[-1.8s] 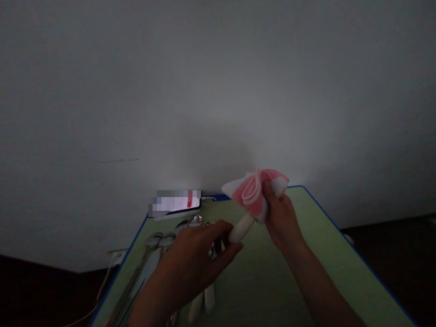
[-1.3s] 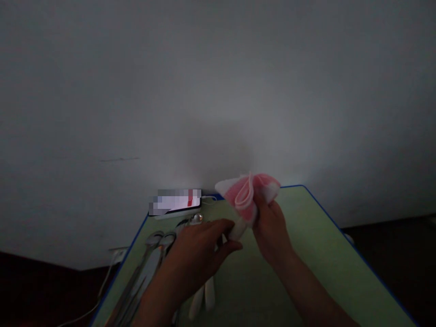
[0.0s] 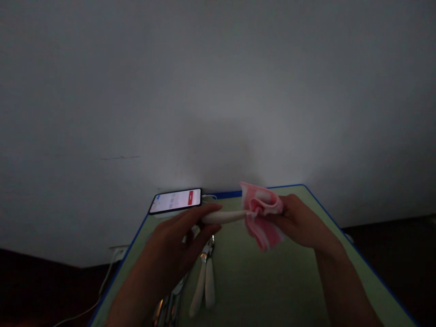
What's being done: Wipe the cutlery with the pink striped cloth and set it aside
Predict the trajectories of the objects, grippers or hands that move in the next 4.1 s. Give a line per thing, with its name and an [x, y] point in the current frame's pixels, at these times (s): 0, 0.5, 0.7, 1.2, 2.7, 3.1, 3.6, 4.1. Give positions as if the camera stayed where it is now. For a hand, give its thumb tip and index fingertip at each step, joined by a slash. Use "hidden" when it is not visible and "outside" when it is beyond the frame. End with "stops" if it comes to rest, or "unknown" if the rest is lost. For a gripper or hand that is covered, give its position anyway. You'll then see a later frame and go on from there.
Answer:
pink and white striped cloth: [262, 212] [254, 198] [257, 210] [267, 205] [255, 192] [245, 197] [253, 192] [243, 196]
white-handled fork: [240, 215] [237, 211] [238, 218] [245, 216] [252, 219] [252, 205] [245, 220] [248, 199]
left hand: [215, 227]/[217, 208] [214, 229]/[217, 211] [210, 228]/[216, 208] [219, 232]/[223, 210] [247, 247]/[244, 234] [243, 237]/[231, 237] [241, 241]/[225, 247] [237, 235]/[232, 239]
right hand: [261, 216]/[261, 223] [256, 199]/[254, 209] [260, 222]/[251, 218] [267, 210]/[264, 216] [273, 185]/[261, 206] [260, 193]/[242, 201] [256, 190]/[248, 192] [256, 191]/[239, 193]

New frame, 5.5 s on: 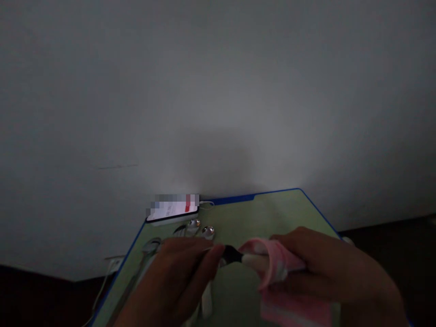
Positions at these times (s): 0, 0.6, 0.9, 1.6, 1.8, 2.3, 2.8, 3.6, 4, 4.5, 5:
pink and white striped cloth: [283, 278] [269, 271] [269, 274] [244, 267] [254, 263] [253, 272] [262, 259] [255, 261] [257, 260] [262, 271] [269, 267]
white-handled fork: [249, 260] [241, 250] [236, 255] [225, 248] [222, 246] [231, 244] [239, 242] [235, 241] [233, 241] [237, 240] [241, 240]
left hand: [222, 250]/[219, 267] [211, 240]/[206, 254] [212, 238]/[210, 257] [224, 236]/[219, 252] [213, 233]/[214, 243] [229, 250]/[230, 259] [217, 238]/[216, 243] [229, 244]/[232, 245] [204, 237]/[207, 240] [235, 276]/[237, 271] [215, 248]/[215, 257]
right hand: [276, 285]/[271, 274] [259, 270]/[260, 263] [257, 277]/[253, 273] [230, 264]/[238, 262] [243, 260]/[245, 261] [244, 261]/[253, 267] [256, 262]/[256, 259] [244, 252]/[245, 254] [247, 257]/[253, 261] [255, 269]/[255, 267] [256, 266]/[255, 258]

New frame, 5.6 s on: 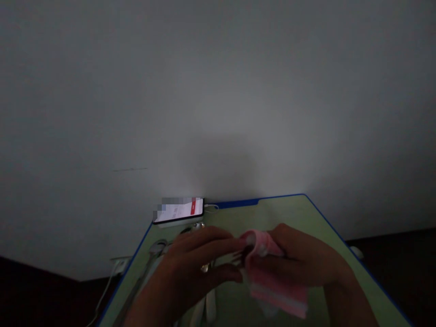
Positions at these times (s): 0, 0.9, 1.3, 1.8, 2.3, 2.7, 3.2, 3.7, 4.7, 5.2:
pink and white striped cloth: [272, 276] [268, 274] [255, 268] [243, 278] [282, 267] [270, 285] [255, 288] [257, 261] [262, 264] [267, 281]
white-handled fork: [243, 255] [239, 255] [240, 253] [242, 251] [243, 249] [236, 267] [235, 254] [235, 243] [237, 249] [239, 253]
left hand: [239, 273]/[246, 244] [232, 272]/[236, 244] [227, 271]/[235, 246] [225, 260]/[223, 273] [210, 245]/[214, 231] [217, 271]/[219, 265] [229, 264]/[232, 261] [215, 236]/[212, 242] [220, 242]/[216, 255] [232, 250]/[227, 264]
right hand: [258, 267]/[273, 272] [257, 262]/[276, 272] [239, 260]/[253, 269] [233, 271]/[244, 276] [270, 257]/[278, 266] [256, 278]/[271, 282] [235, 280]/[254, 281] [249, 260]/[254, 263] [252, 264]/[256, 265] [251, 275]/[258, 276]

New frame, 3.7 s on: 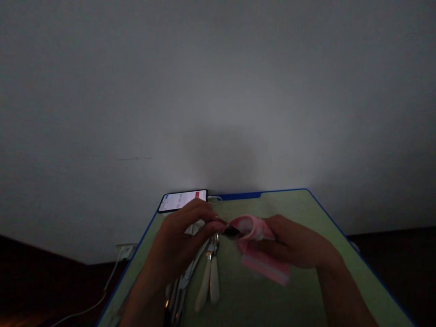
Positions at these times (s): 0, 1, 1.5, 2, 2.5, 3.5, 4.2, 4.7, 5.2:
pink and white striped cloth: [259, 249] [264, 252] [269, 267] [246, 251] [255, 252] [259, 244] [249, 247] [253, 259] [276, 270]
white-handled fork: [238, 232] [240, 237] [242, 241] hidden hidden [237, 224] [236, 222] [236, 220] [244, 237]
left hand: [219, 224]/[216, 229] [223, 230]/[219, 243] [235, 238]/[230, 251] [227, 230]/[225, 247] [234, 222]/[226, 240] [226, 220]/[221, 236] [234, 225]/[226, 240] [226, 219]/[223, 230] [226, 228]/[222, 251]
right hand: [252, 247]/[256, 251] [254, 251]/[258, 253] [253, 262]/[260, 263] [239, 252]/[244, 244] [249, 229]/[245, 223] [251, 233]/[249, 231] [240, 238]/[242, 234] [242, 230]/[247, 238] [258, 252]/[264, 249]

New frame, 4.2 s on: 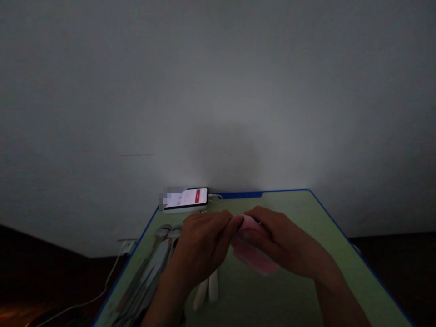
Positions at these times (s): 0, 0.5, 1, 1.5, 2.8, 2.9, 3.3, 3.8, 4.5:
pink and white striped cloth: [252, 246] [255, 258] [279, 271] [266, 265] [260, 262] [264, 257] [270, 265] [271, 267] [271, 278]
white-handled fork: [239, 220] [238, 219] [246, 236] [241, 238] [245, 240] [249, 237] [255, 246] [254, 249] [256, 252]
left hand: [237, 223]/[228, 238] [229, 217]/[225, 228] [229, 226]/[223, 250] [240, 231]/[232, 249] [239, 238]/[234, 247] [240, 240]/[238, 241] [246, 246]/[246, 233] [244, 253]/[243, 238] [243, 254]/[240, 230]
right hand: [243, 237]/[244, 233] [245, 229]/[250, 237] [261, 252]/[266, 249] [249, 246]/[256, 243] [259, 254]/[254, 239] [260, 250]/[255, 237] [264, 248]/[261, 249] [266, 249]/[263, 254] [263, 257]/[267, 265]

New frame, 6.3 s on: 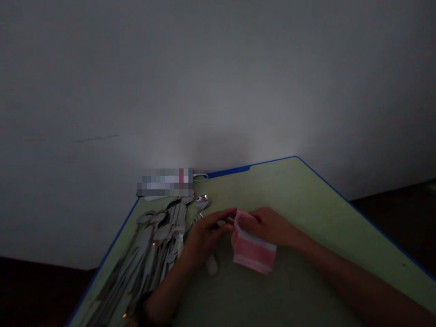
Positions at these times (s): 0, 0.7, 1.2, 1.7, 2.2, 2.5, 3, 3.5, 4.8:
left hand: [232, 226]/[236, 211] [232, 227]/[237, 213] [230, 223]/[236, 211] [228, 218]/[230, 207] [230, 221]/[231, 214] [230, 219]/[231, 212] [230, 219]/[231, 214] [230, 218]/[231, 223] [234, 224]/[240, 224]
right hand: [241, 221]/[252, 234] [242, 219]/[255, 234] [243, 219]/[254, 234] [243, 226]/[249, 229] [241, 229]/[249, 233] [245, 230]/[250, 233] [242, 231]/[248, 233] [245, 232]/[251, 236] [242, 225]/[249, 228]

